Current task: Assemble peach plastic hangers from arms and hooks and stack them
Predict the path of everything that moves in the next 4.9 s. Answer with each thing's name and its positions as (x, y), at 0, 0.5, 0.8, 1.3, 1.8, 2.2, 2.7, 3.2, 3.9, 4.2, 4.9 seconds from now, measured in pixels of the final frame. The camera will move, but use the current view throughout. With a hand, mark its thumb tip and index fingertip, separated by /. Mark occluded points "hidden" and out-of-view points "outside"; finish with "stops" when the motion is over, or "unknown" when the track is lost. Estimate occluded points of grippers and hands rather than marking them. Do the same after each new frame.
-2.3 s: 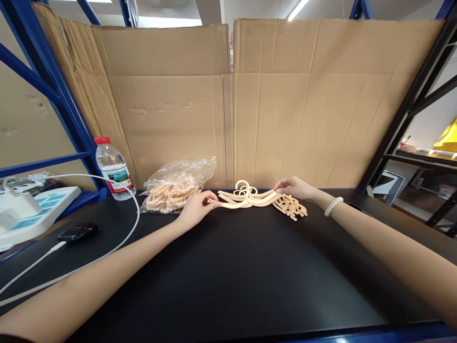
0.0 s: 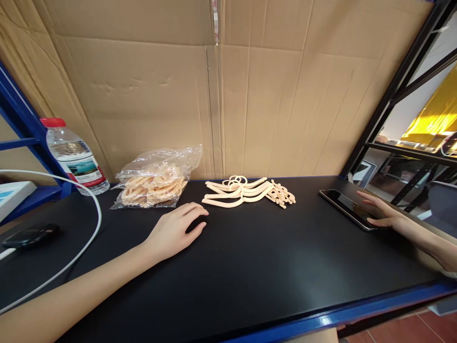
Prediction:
pile of small peach plastic clips: (281, 194) (281, 194) (281, 194) (280, 193) (285, 194) (287, 192) stops

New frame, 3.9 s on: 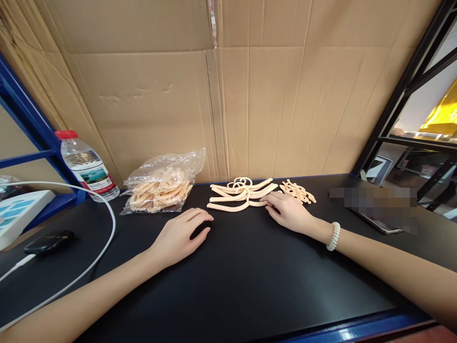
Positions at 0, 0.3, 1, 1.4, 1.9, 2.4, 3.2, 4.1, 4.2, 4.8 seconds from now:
peach plastic hanger: (248, 203) (248, 203) (248, 203) (248, 203) (248, 203) (248, 203) (244, 216) (241, 225) (237, 226) (229, 224)
left hand: (207, 227)/(213, 222) (208, 228)/(213, 222) (207, 228)/(213, 223) (207, 228)/(212, 223) (207, 228)/(214, 222) (225, 233)/(232, 220) (231, 238)/(236, 224) (244, 224)/(240, 225) (245, 226)/(238, 227) (239, 222)/(231, 224)
right hand: (270, 206)/(262, 206) (270, 205)/(264, 205) (270, 205)/(264, 205) (271, 205)/(266, 207) (270, 205)/(266, 208) (269, 205)/(262, 205) (258, 219)/(255, 221) (258, 227)/(248, 231) (259, 228)/(248, 231) (293, 176)/(292, 181)

